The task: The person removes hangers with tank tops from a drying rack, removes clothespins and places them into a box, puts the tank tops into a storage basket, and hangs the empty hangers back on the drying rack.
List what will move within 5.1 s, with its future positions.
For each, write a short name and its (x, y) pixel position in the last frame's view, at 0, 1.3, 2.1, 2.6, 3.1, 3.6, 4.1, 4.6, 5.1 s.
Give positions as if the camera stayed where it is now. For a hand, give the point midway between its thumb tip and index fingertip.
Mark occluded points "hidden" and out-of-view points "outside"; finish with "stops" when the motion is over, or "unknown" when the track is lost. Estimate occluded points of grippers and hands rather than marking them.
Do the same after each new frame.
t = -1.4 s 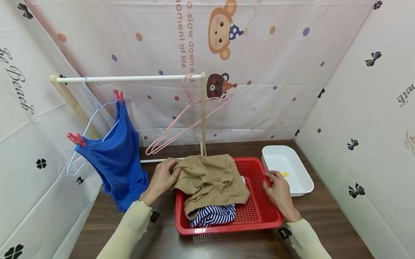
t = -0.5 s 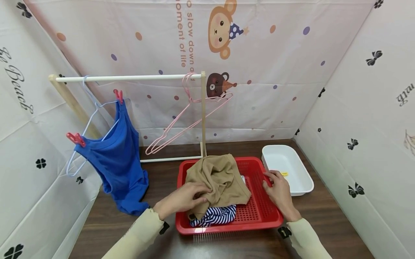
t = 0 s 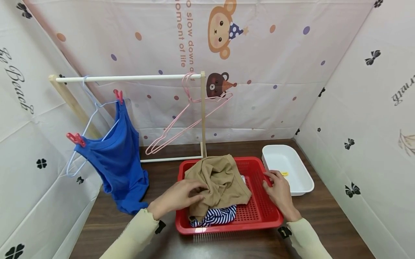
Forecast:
blue tank top: (119, 162) (119, 162) (119, 162) (118, 164) (120, 163) (122, 160) (125, 159) (129, 167) (132, 173)
light blue hanger: (98, 118) (98, 118) (98, 118) (98, 119) (99, 118) (97, 116) (103, 117) (115, 130) (122, 139)
red clothespin: (119, 96) (119, 96) (119, 96) (119, 96) (120, 95) (121, 88) (128, 87) (140, 103) (150, 114)
red clothespin: (76, 140) (76, 140) (76, 140) (74, 139) (75, 139) (71, 141) (73, 149) (86, 159) (91, 164)
left hand: (206, 195) (119, 142) (64, 139) (78, 143) (82, 143) (79, 145) (83, 151) (94, 162) (100, 169)

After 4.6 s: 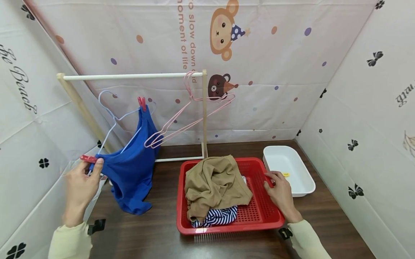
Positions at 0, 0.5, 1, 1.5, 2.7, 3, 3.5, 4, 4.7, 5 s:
blue tank top: (132, 167) (135, 174) (138, 178) (141, 178) (158, 178) (164, 179) (170, 181) (170, 180) (191, 170) (197, 173)
light blue hanger: (117, 130) (124, 140) (133, 147) (144, 157) (166, 163) (173, 164) (186, 165) (186, 153) (207, 142) (217, 151)
red clothespin: (142, 104) (152, 114) (163, 126) (175, 137) (200, 148) (207, 151) (219, 153) (219, 139) (244, 128) (254, 141)
red clothespin: (89, 159) (94, 164) (99, 167) (107, 171) (130, 171) (137, 170) (150, 168) (149, 163) (165, 154) (175, 160)
left hand: (97, 162) (102, 169) (109, 172) (117, 177) (137, 181) (142, 182) (154, 180) (156, 173) (173, 162) (183, 169)

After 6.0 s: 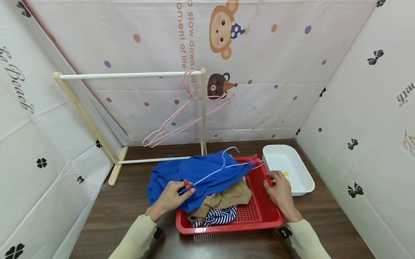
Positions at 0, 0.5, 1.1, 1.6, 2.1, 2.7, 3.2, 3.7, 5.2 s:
right hand: (268, 180) (268, 180) (268, 180) (268, 179) (268, 179) (271, 168) (260, 159) (257, 160) (264, 158)

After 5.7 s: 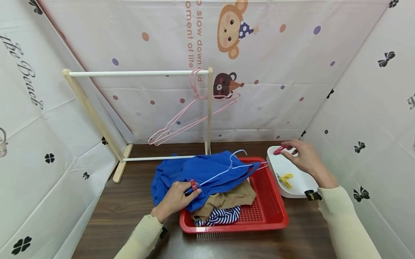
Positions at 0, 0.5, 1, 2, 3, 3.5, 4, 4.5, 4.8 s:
red clothespin: (279, 150) (287, 166) (286, 170) hidden (277, 172) stops
red clothespin: (194, 185) (195, 187) (195, 187) (195, 186) (193, 187) (195, 187) (196, 190) (210, 174) (239, 168)
right hand: (284, 151) (288, 165) (289, 169) (255, 154) (193, 189) (192, 189) (195, 189) (211, 177) (242, 166)

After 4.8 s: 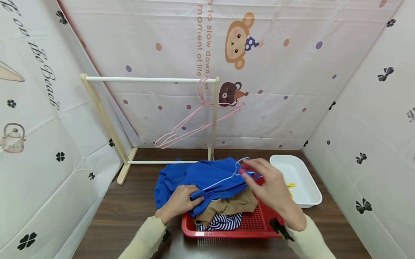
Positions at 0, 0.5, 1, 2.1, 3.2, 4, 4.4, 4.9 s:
red clothespin: (243, 171) (280, 159) (288, 170) hidden hidden hidden hidden hidden
right hand: (246, 170) (285, 158) (289, 171) (267, 170) (268, 175) (278, 173) stops

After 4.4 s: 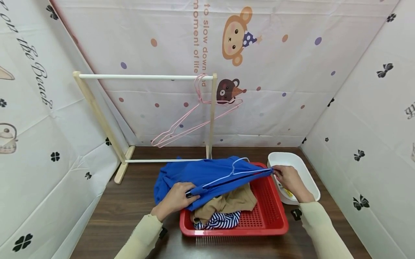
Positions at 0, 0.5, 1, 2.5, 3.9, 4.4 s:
left hand: (200, 197) (201, 197) (200, 197) (202, 193) (175, 197) (179, 195)
right hand: (275, 171) (274, 170) (272, 174) (271, 175) (277, 177) (271, 179)

